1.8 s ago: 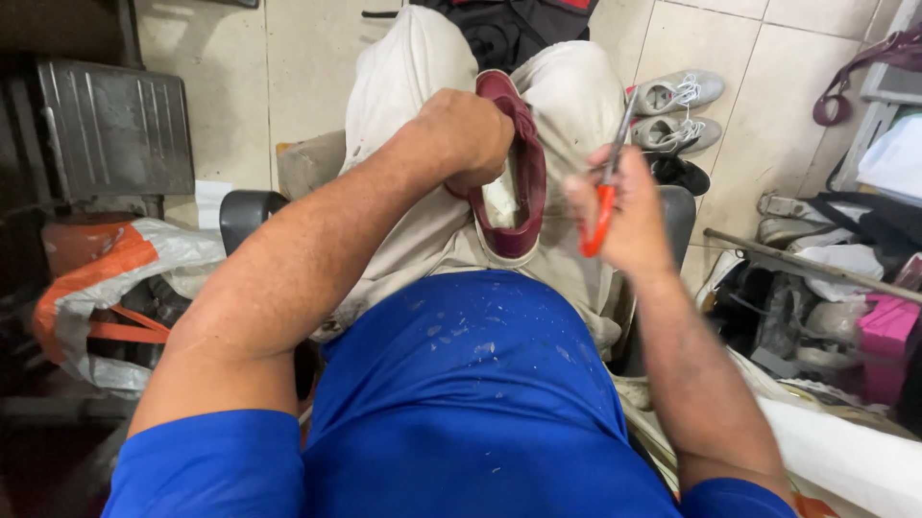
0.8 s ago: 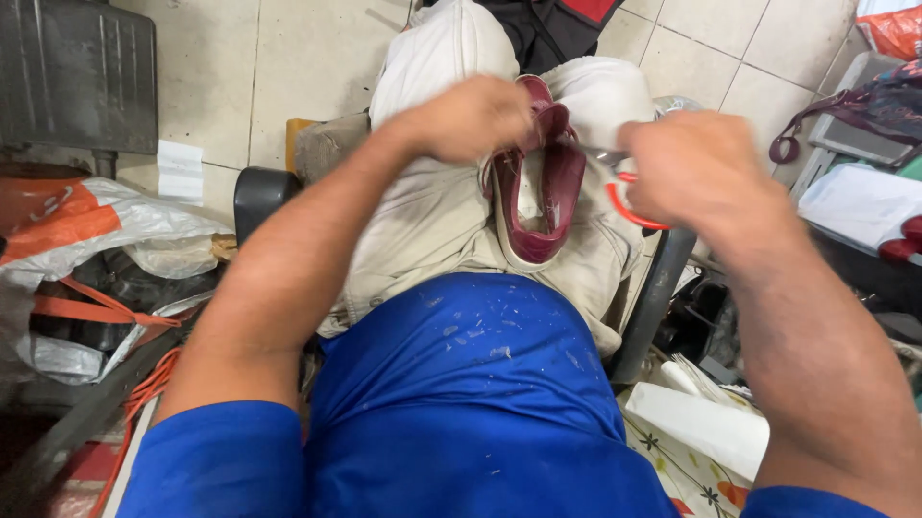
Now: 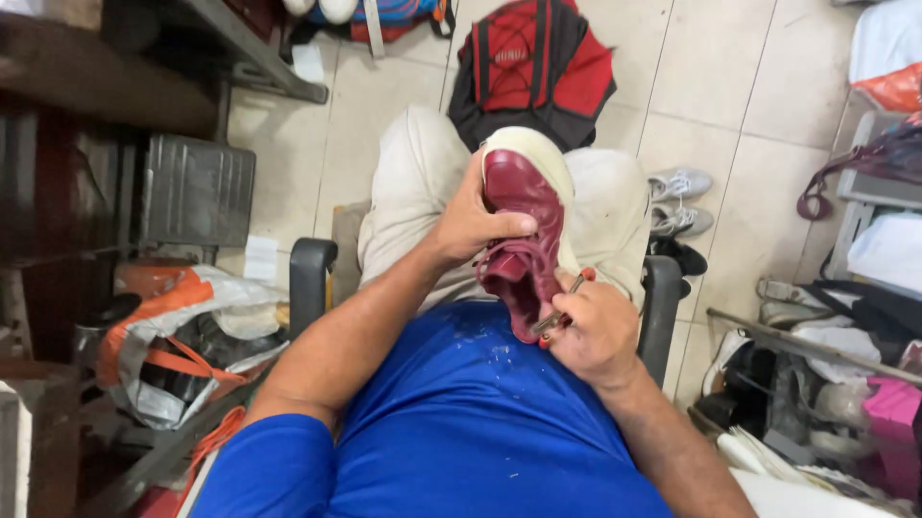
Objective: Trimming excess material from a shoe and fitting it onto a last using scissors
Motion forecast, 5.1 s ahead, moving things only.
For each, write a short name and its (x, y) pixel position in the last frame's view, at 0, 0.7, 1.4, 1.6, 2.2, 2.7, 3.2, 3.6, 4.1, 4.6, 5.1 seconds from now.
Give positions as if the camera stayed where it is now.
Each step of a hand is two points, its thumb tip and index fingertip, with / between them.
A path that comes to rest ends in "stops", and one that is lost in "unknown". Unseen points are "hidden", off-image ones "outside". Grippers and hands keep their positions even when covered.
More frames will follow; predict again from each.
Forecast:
orange-handled scissors: (559, 312) (632, 220) (590, 164) (589, 174) (584, 177) (581, 181) (578, 186) (581, 183) (587, 175) (608, 159) (609, 189)
burgundy sneaker with cream sole: (527, 227) (542, 172) (485, 150) (478, 165) (474, 170) (473, 168) (473, 170) (471, 161) (476, 154) (510, 155) (514, 186)
small white scrap: hidden hidden (495, 83) (310, 95) (333, 117) (352, 134) (375, 136) (394, 137) (406, 145) (418, 153) (429, 161)
left hand: (527, 231)/(505, 152) (540, 187)/(547, 103) (498, 200)/(495, 81) (388, 142)/(311, 105) (357, 128)/(369, 123) (306, 112)/(358, 110) (375, 136)/(364, 111) (405, 147)/(376, 108) (396, 133)/(384, 121) (427, 117)/(417, 114) (440, 165)/(431, 146)
right hand: (545, 300)/(560, 298) (601, 225)/(640, 199) (549, 174)/(583, 147) (551, 185)/(580, 158) (549, 190)/(580, 160) (546, 192)/(578, 163) (546, 196)/(577, 167) (546, 195)/(577, 165) (554, 184)/(584, 159) (594, 157)/(597, 164) (587, 190)/(606, 186)

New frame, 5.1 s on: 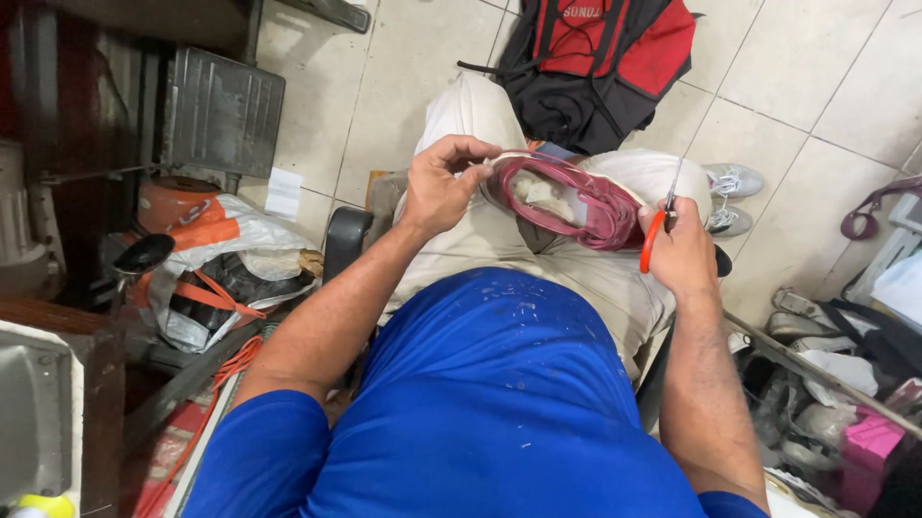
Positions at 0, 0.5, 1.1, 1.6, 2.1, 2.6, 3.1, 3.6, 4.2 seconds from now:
orange-handled scissors: (664, 214) (677, 209) (586, 224) (593, 203) (590, 206) (587, 198) (598, 209) (861, 242) (734, 284)
burgundy sneaker with cream sole: (568, 199) (573, 192) (567, 174) (567, 174) (567, 174) (567, 174) (567, 174) (578, 194) (628, 186)
small white scrap: (486, 163) (504, 174) (545, 212) (550, 219) (546, 218) (546, 222) (547, 215) hidden hidden
left hand: (496, 168)/(491, 148) (509, 181)/(498, 160) (555, 227)/(549, 199) (550, 221)/(553, 206) (543, 213)/(549, 204) (553, 223)/(550, 210) (538, 208)/(541, 193) (494, 196)/(505, 159) (544, 199)/(543, 177)
right hand: (641, 212)/(661, 208) (643, 211)/(677, 190) (558, 210)/(574, 200) (558, 221)/(579, 193) (554, 222)/(576, 191) (551, 225)/(569, 189) (557, 221)/(585, 191) (825, 213)/(873, 228) (706, 255)/(732, 258)

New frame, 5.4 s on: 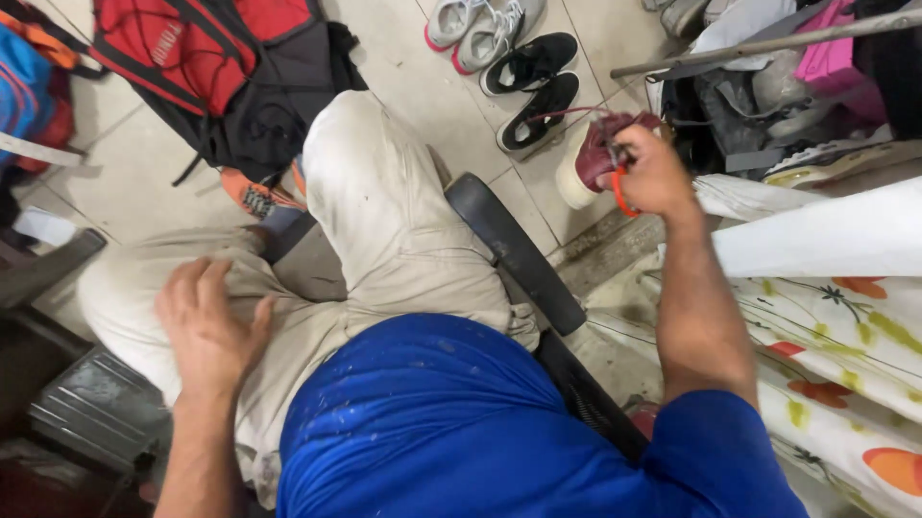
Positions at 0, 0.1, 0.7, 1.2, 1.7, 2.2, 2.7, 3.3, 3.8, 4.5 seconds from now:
orange-handled scissors: (618, 165) (602, 164) (540, 120) (394, 172) (311, 101) outside outside outside outside (371, 94)
burgundy sneaker with cream sole: (602, 154) (592, 165) (535, 143) (535, 143) (535, 143) (535, 143) (535, 143) (535, 143) (535, 143) hidden
red and black backpack: (223, 65) (223, 65) (223, 65) (219, 45) (233, 39) (100, 1) outside (172, 14) outside (241, 95)
left hand: (273, 296)/(226, 263) (260, 311)/(215, 285) (259, 276)/(234, 249) (268, 161)/(274, 149) (232, 100)/(240, 98) (20, 26)/outside outside (169, 42)/(147, 34) (198, 75)/(144, 24) (223, 430)/(170, 367)
right hand: (597, 184)/(608, 151) (595, 170)/(596, 152) (518, 115)/(538, 99) (392, 184)/(384, 143) (304, 126)/(308, 81) outside outside outside outside (345, 112)/(340, 75)

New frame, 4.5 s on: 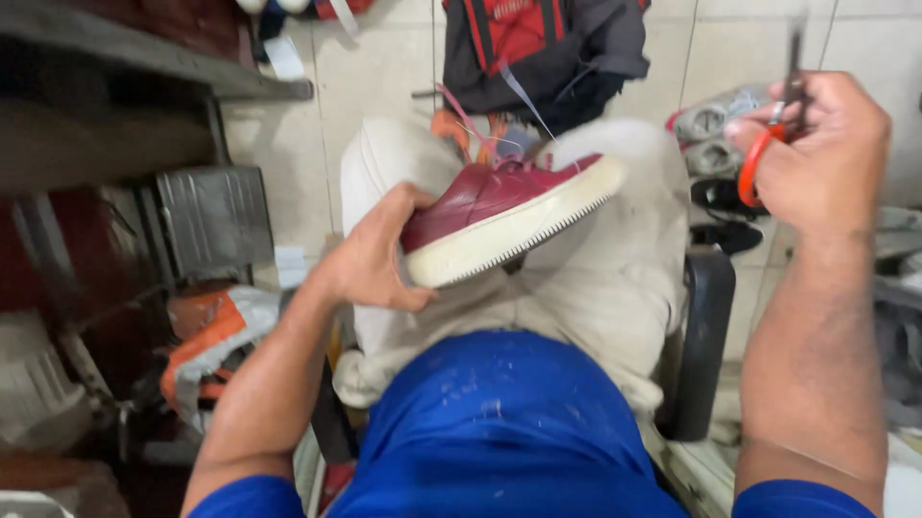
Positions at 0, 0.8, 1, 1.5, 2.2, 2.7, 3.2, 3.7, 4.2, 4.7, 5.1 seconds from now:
orange-handled scissors: (778, 122) (609, 278) (621, 310) (585, 318) (571, 314) (558, 293) (638, 281) (619, 343) (595, 321) (632, 288) (624, 319)
burgundy sneaker with cream sole: (507, 219) (515, 251) (513, 259) (513, 268) (515, 266) (510, 267) (514, 262) (515, 289) (519, 292) (578, 239) (561, 252)
left hand: (430, 291)/(436, 212) (523, 269)/(513, 265) (509, 264)/(504, 263) (501, 289)/(515, 252) (496, 262)/(481, 234) (500, 271)/(481, 242) (453, 217)/(426, 209) (476, 274)/(447, 250) (477, 248)/(466, 218) (509, 322)/(545, 270) (500, 292)/(516, 259)
right hand: (733, 121)/(767, 94) (583, 282)/(605, 251) (585, 319)/(607, 284) (576, 338)/(586, 300) (572, 333)/(576, 299) (568, 311)/(571, 297) (594, 297)/(632, 277) (573, 345)/(594, 319) (526, 332)/(593, 293) (603, 264)/(613, 267) (598, 334)/(625, 307)

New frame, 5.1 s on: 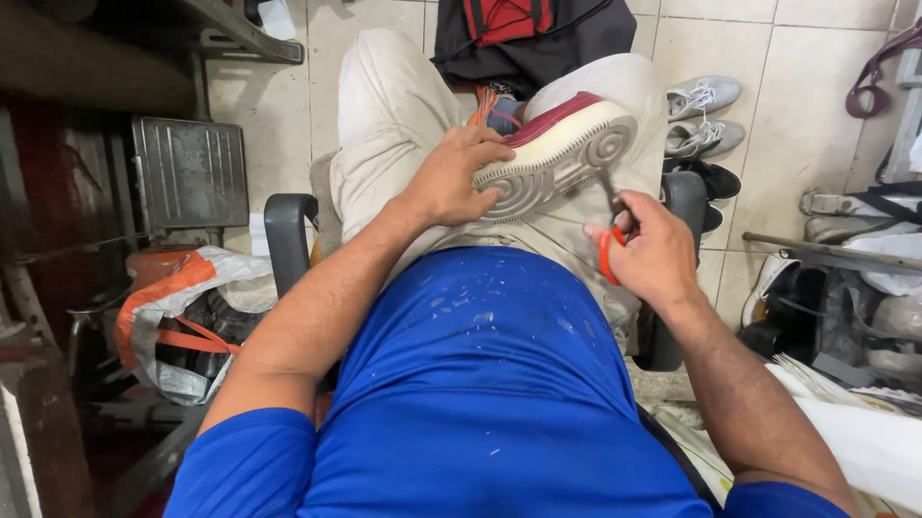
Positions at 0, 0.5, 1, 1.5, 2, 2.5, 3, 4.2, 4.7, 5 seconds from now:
orange-handled scissors: (614, 213) (564, 217) (563, 208) (560, 198) (586, 185) (558, 199) (557, 199) (674, 145) (666, 126) (668, 129)
burgundy sneaker with cream sole: (555, 155) (555, 154) (556, 153) (558, 148) (547, 153) (551, 149) (550, 148) (540, 160) (531, 156) (533, 159)
left hand: (496, 195)/(513, 158) (513, 162)/(511, 161) (515, 159)/(509, 161) (518, 163)/(511, 165) (493, 183)/(493, 170) (504, 163)/(500, 165) (506, 164)/(499, 165) (508, 227)/(526, 127) (508, 215)/(520, 159) (496, 221)/(531, 150)
right hand: (589, 231)/(615, 202) (565, 237)/(571, 200) (566, 224)/(566, 197) (569, 207)/(566, 190) (596, 208)/(593, 179) (565, 214)/(563, 191) (578, 204)/(571, 196) (625, 148)/(661, 121) (617, 142)/(653, 106) (621, 150)/(656, 107)

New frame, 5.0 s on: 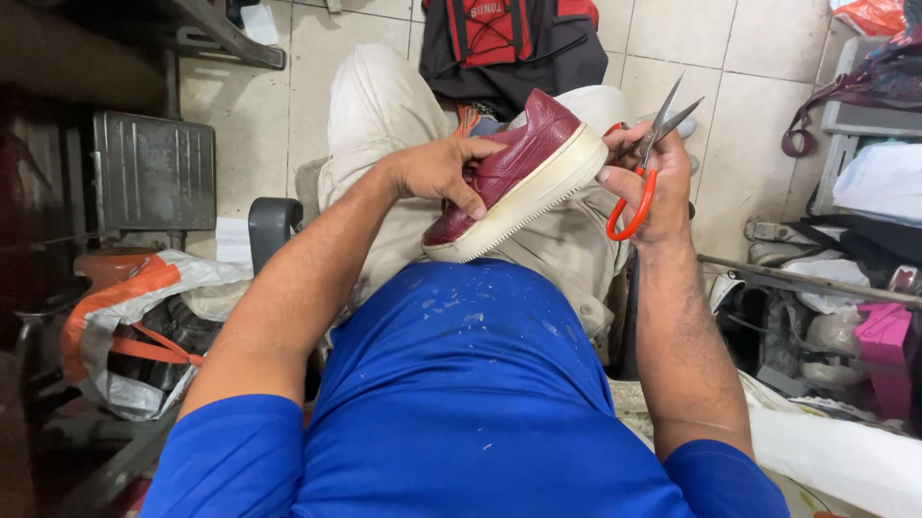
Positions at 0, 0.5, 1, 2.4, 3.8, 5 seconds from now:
orange-handled scissors: (644, 155) (654, 138) (599, 123) (597, 103) (573, 131) (567, 137)
burgundy sneaker with cream sole: (520, 176) (526, 144) (530, 133) (523, 127) (505, 134) (506, 129)
left hand: (486, 232)/(520, 168) (501, 202)/(498, 151) (498, 182)/(481, 162) (485, 142)/(476, 130) (513, 135)/(511, 123) (517, 138)/(517, 111)
right hand: (601, 172)/(633, 135) (616, 129)/(656, 110) (574, 135)/(615, 103) (571, 116)/(613, 86) (538, 150)/(566, 130) (536, 151)/(559, 136)

